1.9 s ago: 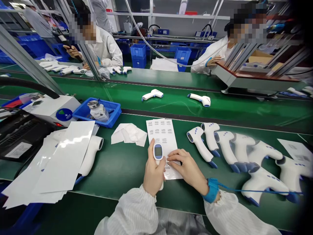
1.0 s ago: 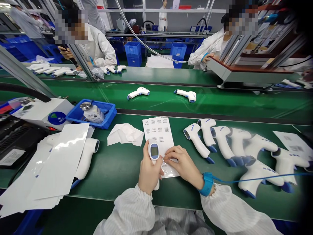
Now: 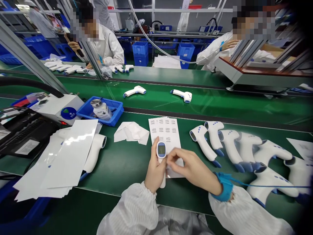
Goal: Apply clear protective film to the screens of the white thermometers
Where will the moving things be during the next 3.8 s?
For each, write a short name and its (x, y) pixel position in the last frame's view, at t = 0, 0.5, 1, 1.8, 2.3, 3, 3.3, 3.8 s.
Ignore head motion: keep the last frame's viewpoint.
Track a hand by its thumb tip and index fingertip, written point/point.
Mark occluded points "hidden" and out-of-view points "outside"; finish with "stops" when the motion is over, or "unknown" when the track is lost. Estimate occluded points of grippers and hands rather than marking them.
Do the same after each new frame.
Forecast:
clear protective screen film: (167, 164) (164, 148) stops
left hand: (169, 153)/(158, 137) (167, 155)/(160, 138) (168, 155)/(160, 138) (168, 156)/(160, 138) (167, 156)/(160, 138) (164, 153)/(158, 139) (164, 154)/(158, 140) (162, 152)/(159, 139)
right hand: (171, 163)/(171, 166) (168, 146)/(168, 148) (166, 150)/(166, 152) (166, 146)/(165, 148) (165, 146)/(165, 148) stops

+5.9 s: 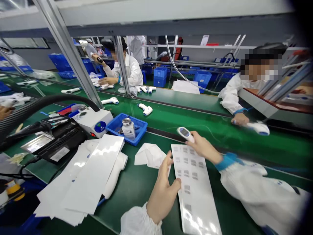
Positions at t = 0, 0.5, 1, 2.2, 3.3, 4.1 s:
white infrared thermometer: (186, 134) (181, 115) stops
white infrared thermometer: (145, 109) (139, 107) (172, 114) (181, 166) (203, 196) (202, 197)
clear protective screen film: hidden hidden hidden hidden (198, 175) (199, 189)
right hand: (188, 144)/(187, 137) (144, 108)/(147, 107) (178, 118)/(175, 112) (198, 182)/(204, 166) (201, 174)/(199, 176) (205, 193)/(205, 196)

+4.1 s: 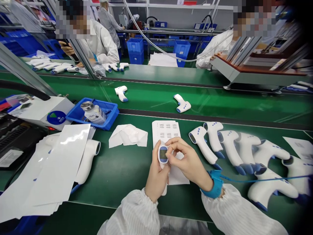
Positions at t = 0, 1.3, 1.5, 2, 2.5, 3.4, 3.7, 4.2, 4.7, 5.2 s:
white infrared thermometer: (163, 159) (163, 158) (164, 158) (164, 159) (165, 160) (156, 76) (153, 82) stops
white infrared thermometer: (182, 103) (182, 103) (182, 103) (182, 103) (182, 103) (182, 103) (131, 96) (129, 97) (148, 143) (159, 152)
left hand: (171, 157)/(159, 141) (170, 164)/(158, 141) (168, 160)/(158, 141) (164, 156)/(157, 143) (170, 162)/(160, 142) (146, 146)/(148, 137) (141, 146)/(145, 139) (141, 145)/(143, 139) (157, 138)/(143, 126) (165, 150)/(155, 135)
right hand: (169, 155)/(169, 157) (166, 149)/(165, 150) (166, 149)/(166, 151) (166, 149)/(166, 150) (164, 145)/(163, 147) (163, 94)/(161, 90) (140, 97)/(134, 97) (137, 102)/(136, 97) (157, 182)/(151, 163) (175, 178)/(169, 175)

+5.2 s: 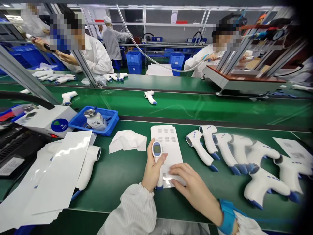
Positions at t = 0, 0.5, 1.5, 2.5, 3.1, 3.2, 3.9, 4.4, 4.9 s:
white infrared thermometer: (157, 154) (158, 154) (153, 153) (159, 159) (167, 163) stops
clear protective screen film: hidden hidden (164, 177) (172, 193) (168, 159) stops
left hand: (163, 153)/(153, 140) (164, 154)/(154, 139) (163, 155)/(153, 139) (168, 161)/(158, 142) (172, 167)/(163, 147) (172, 167)/(163, 147) (169, 163)/(162, 148) stops
right hand: (173, 181)/(168, 178) (165, 172)/(162, 175) (166, 175)/(162, 176) (173, 191)/(176, 195) (170, 155)/(171, 157) (170, 155)/(170, 156) (169, 154)/(170, 156) (168, 154)/(168, 153) (169, 149)/(166, 152)

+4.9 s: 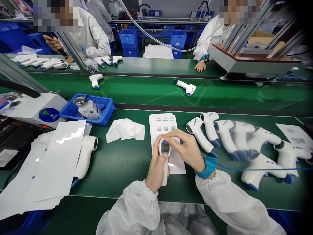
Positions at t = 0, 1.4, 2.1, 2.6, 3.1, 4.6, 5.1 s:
white infrared thermometer: (165, 153) (181, 84) (136, 79) stops
white infrared thermometer: (187, 87) (187, 87) (151, 104) (141, 140) (145, 142) outside (158, 152)
clear protective screen film: hidden hidden hidden hidden (159, 147) (168, 161) (168, 174)
left hand: (165, 151)/(160, 136) (167, 149)/(166, 135) (149, 136)/(138, 118) (153, 139)/(141, 127) (155, 141)/(145, 126) outside (167, 149)/(156, 134)
right hand: (168, 137)/(165, 140) (181, 99)/(186, 96) (160, 110)/(153, 101) (163, 145)/(159, 147) (160, 145)/(160, 148) (165, 159)/(171, 163) (168, 173)/(172, 178)

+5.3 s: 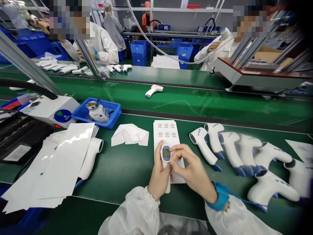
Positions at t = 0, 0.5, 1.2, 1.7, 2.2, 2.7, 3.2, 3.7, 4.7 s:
white infrared thermometer: (166, 159) (167, 159) (167, 159) (167, 159) (167, 159) (167, 160) (167, 151) (162, 150) (154, 134)
left hand: (173, 158)/(162, 141) (175, 158)/(164, 141) (175, 159)/(164, 141) (170, 158)/(162, 142) (168, 156)/(163, 142) (167, 153)/(165, 143) (166, 153)/(164, 141) (162, 151)/(161, 141) (155, 143)/(143, 131)
right hand: (173, 162)/(173, 165) (170, 149)/(170, 151) unknown

